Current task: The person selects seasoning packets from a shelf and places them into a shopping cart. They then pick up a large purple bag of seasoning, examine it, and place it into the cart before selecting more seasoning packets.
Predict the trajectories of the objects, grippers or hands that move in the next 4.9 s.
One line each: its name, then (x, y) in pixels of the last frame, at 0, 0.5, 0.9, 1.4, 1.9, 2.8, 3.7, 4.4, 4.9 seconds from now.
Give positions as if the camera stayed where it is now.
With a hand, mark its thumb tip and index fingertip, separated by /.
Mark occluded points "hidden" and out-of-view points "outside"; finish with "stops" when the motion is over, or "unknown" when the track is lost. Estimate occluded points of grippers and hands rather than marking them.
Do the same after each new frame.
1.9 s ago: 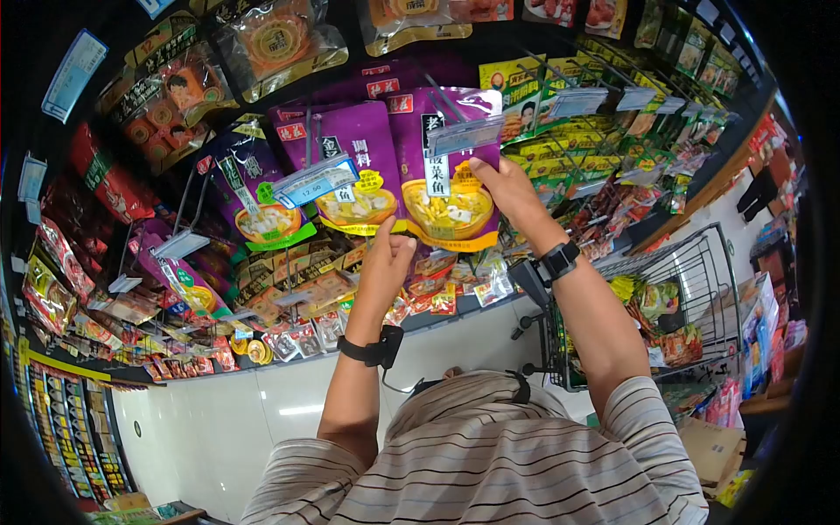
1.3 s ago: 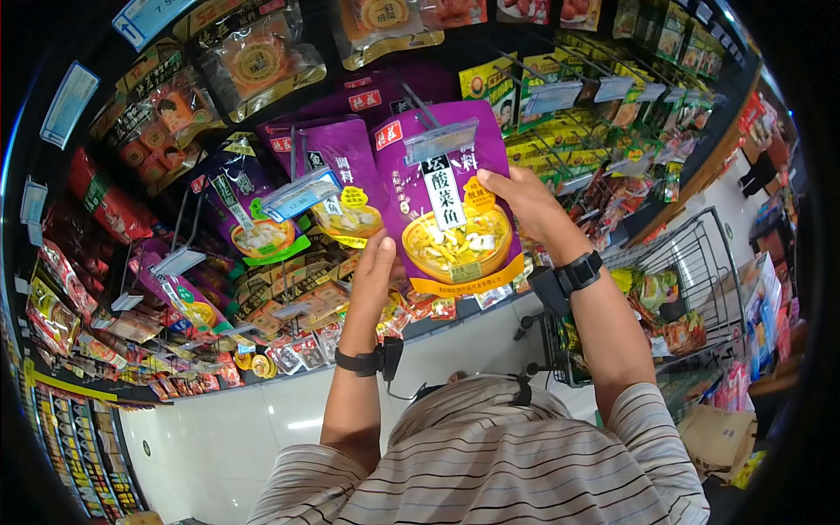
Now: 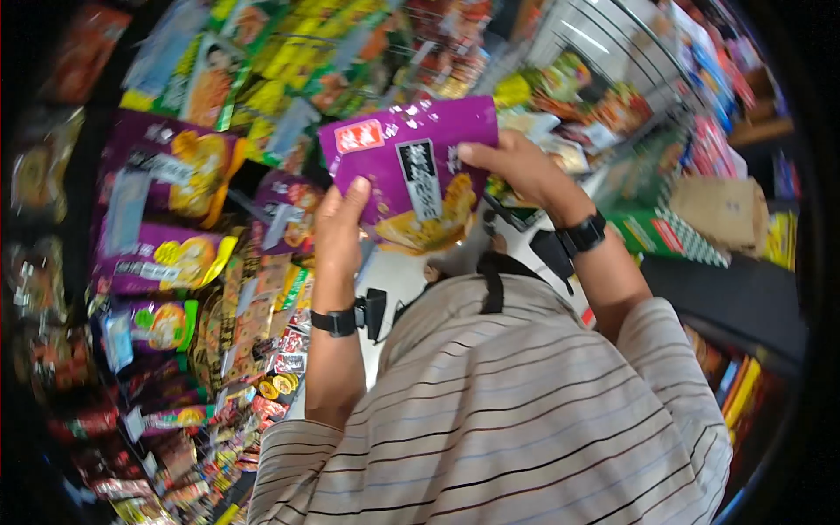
purple pickled fish seasoning bag: (417, 173) (535, 128) (543, 110) (498, 128) (493, 140) hidden hidden hidden hidden
left hand: (362, 178)/(373, 168) (474, 113)/(464, 108) (421, 182)/(417, 181) (399, 208)/(399, 205) (394, 220)/(394, 217) (370, 229)/(375, 227) (177, 254)/(179, 235) (195, 251)/(203, 233) (182, 229)/(190, 217)
right hand: (463, 153)/(448, 144) (577, 120)/(563, 119) (576, 105)/(563, 106) (516, 118)/(507, 120) (507, 126)/(499, 127) (451, 140)/(452, 119) (130, 148)/(106, 118) (120, 136)/(136, 115) (138, 132)/(142, 131)

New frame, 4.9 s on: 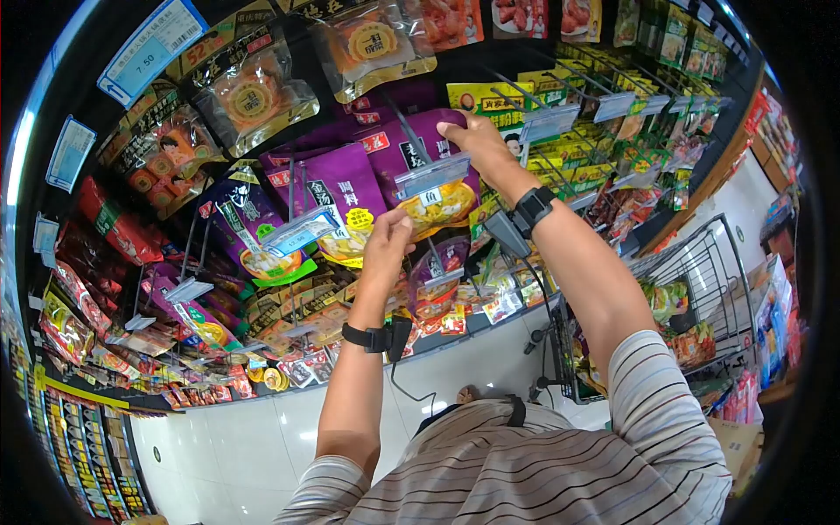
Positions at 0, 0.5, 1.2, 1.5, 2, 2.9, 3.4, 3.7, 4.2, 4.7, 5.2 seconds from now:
purple pickled fish seasoning bag: hidden (582, 341) (582, 341) (582, 341) (582, 341) hidden hidden hidden (612, 314) (613, 308) (608, 308)
purple pickled fish seasoning bag: (423, 173) (432, 190) (447, 206) (458, 215) (477, 230) (574, 287) (681, 288) (678, 286) (655, 296) (638, 302) (636, 315)
left hand: (406, 219)/(407, 215) (407, 229)/(404, 233) (412, 245)/(407, 243) (425, 235)/(416, 220) (441, 242)/(436, 224) (541, 294)/(528, 265) (600, 312)/(592, 296) (608, 332)/(607, 313) (599, 331)/(589, 330) stops
right hand: (440, 125)/(435, 125) (449, 137)/(442, 138) (474, 148)/(466, 145) (482, 153)/(473, 155) (505, 166)/(493, 166) (627, 240)/(615, 231) (720, 264)/(716, 259) (707, 265)/(702, 262) (679, 279)/(674, 279) (658, 286)/(652, 286) (656, 291)/(650, 290)

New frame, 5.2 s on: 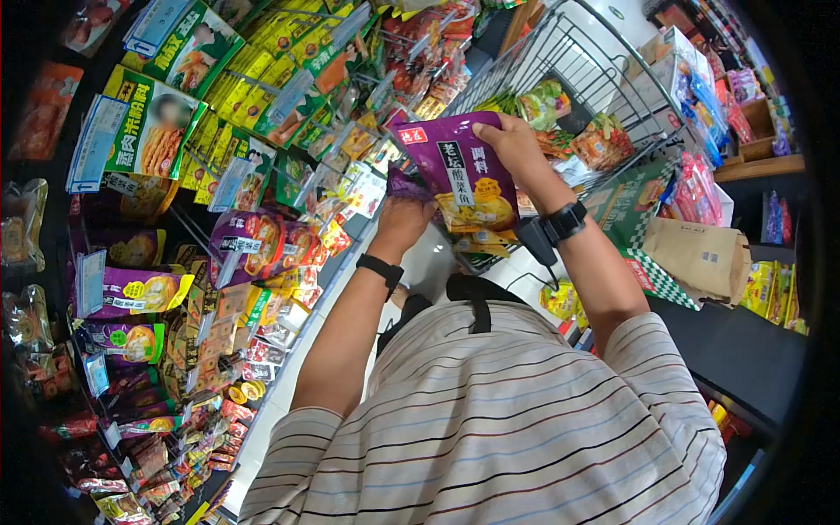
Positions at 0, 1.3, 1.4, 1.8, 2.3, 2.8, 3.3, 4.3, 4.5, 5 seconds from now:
purple pickled fish seasoning bag: (408, 188) (422, 199) stops
purple pickled fish seasoning bag: (459, 173) (424, 182) stops
purple pickled fish seasoning bag: (129, 193) (129, 193) (129, 193) (129, 193) (120, 187) (110, 212) (123, 263) (139, 296) stops
left hand: (437, 206)/(423, 210) (299, 299)/(293, 283) (279, 315)/(273, 299) (260, 349)/(259, 336) (259, 357)/(258, 345) (268, 347)/(267, 334) (276, 342)/(276, 330) (282, 338)/(280, 323) stops
right hand: (477, 127)/(469, 128) (189, 246)/(184, 226) (149, 248)/(140, 227) (96, 196)/(84, 156) (104, 164)/(108, 145) (86, 197)/(89, 176) (74, 229)/(80, 221) (91, 255)/(101, 245) (91, 255)/(103, 245) (98, 256)/(112, 245)

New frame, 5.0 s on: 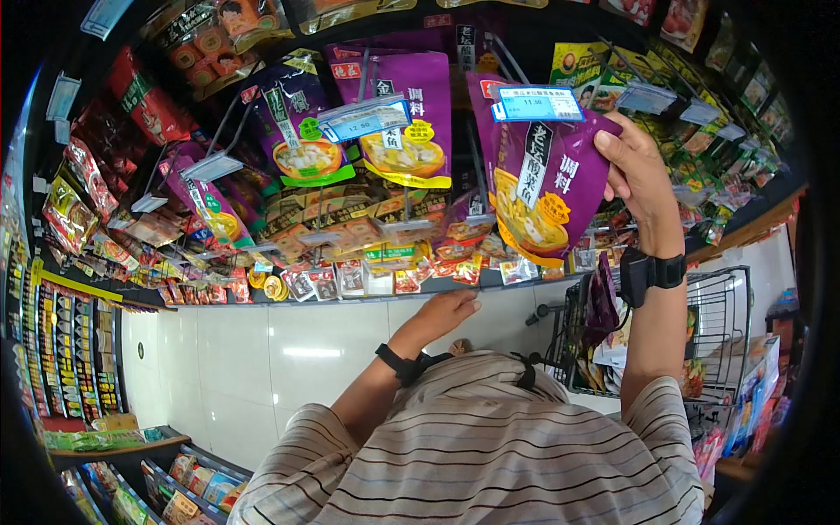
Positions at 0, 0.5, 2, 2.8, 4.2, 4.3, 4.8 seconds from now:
purple pickled fish seasoning bag: (535, 168) (593, 212) (626, 307) (636, 312) (646, 316) (640, 313) (630, 309)
left hand: (477, 306)/(474, 295) (491, 308)/(487, 296) (544, 332)/(534, 320) (571, 315)/(560, 301) (703, 251)/(696, 241) (690, 262)/(683, 249) (630, 257)/(614, 232)
right hand: (601, 130)/(587, 133) (662, 190)/(649, 187) (634, 320)/(634, 317) (627, 336)/(624, 330) (659, 365)/(654, 365) (668, 354)/(661, 353) (674, 341)/(665, 336)

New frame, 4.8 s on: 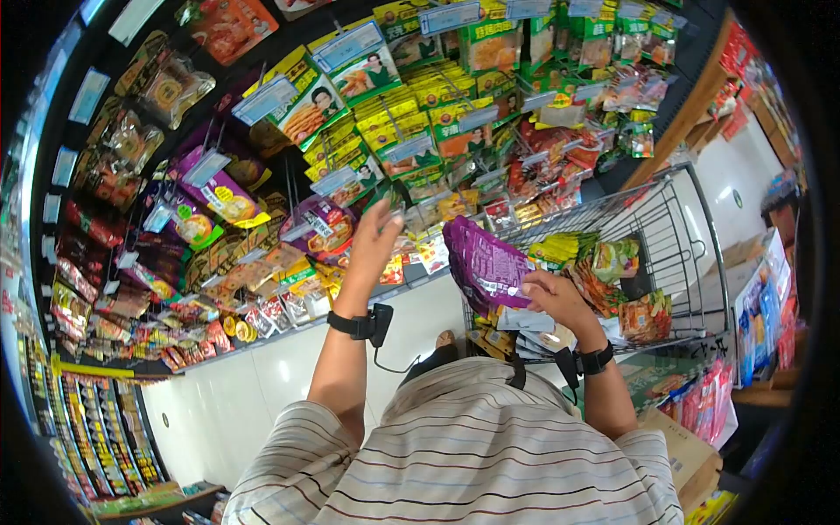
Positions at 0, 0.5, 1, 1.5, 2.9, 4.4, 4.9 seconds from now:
purple pickled fish seasoning bag: (492, 265) (488, 265) (495, 264) (510, 260) stops
green and yellow seasoning packet: hidden hidden hidden hidden (329, 163) (341, 169) (338, 188)
left hand: (398, 218)/(386, 200) (346, 231)/(328, 219) (342, 210)/(328, 198) (339, 196)/(335, 185) (314, 149)/(312, 138) (321, 162)/(324, 156) (319, 173)/(321, 174)
right hand: (527, 288)/(524, 284) (507, 287)/(504, 286) (478, 289)/(479, 287) (464, 288)/(465, 287) (408, 275)/(414, 272) (428, 284)/(433, 285) (430, 287)/(434, 287)

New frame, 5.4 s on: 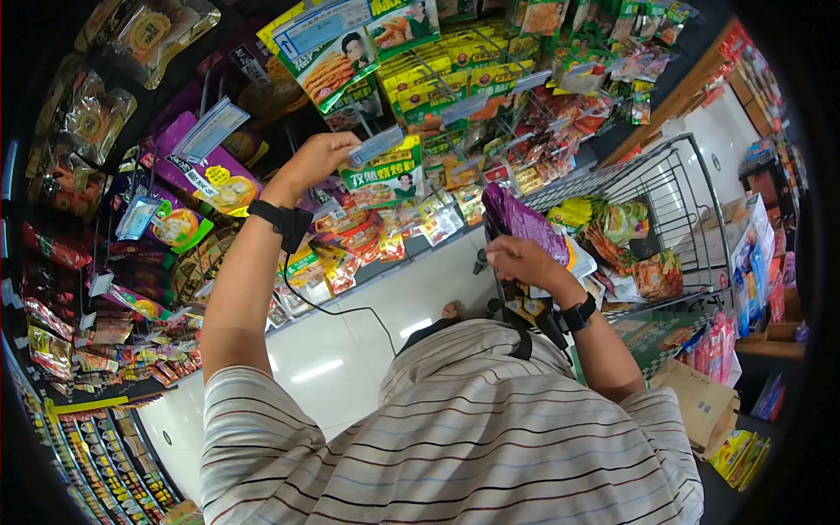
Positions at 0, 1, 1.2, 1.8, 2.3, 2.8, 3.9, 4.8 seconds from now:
green and yellow seasoning packet: (382, 173) (389, 188) (393, 190) (443, 217) (470, 228) (472, 233) (510, 235) (671, 229)
green and yellow seasoning packet: (357, 105) (357, 105) (357, 105) (357, 105) (357, 105) (362, 117) (367, 133) (367, 133)
left hand: (358, 152)/(361, 154) (371, 175)/(370, 174) (369, 180)/(372, 174) (332, 100)/(328, 83) (330, 92)/(324, 78) (336, 111)/(334, 104) (329, 125)/(322, 124) (487, 242)/(476, 227)
right hand: (492, 259)/(489, 255) (414, 178)/(413, 166) (418, 173)/(415, 172) (475, 203)/(478, 200) (504, 223)/(510, 219) (508, 229)/(515, 219) (548, 234)/(555, 229) (683, 242)/(684, 241)

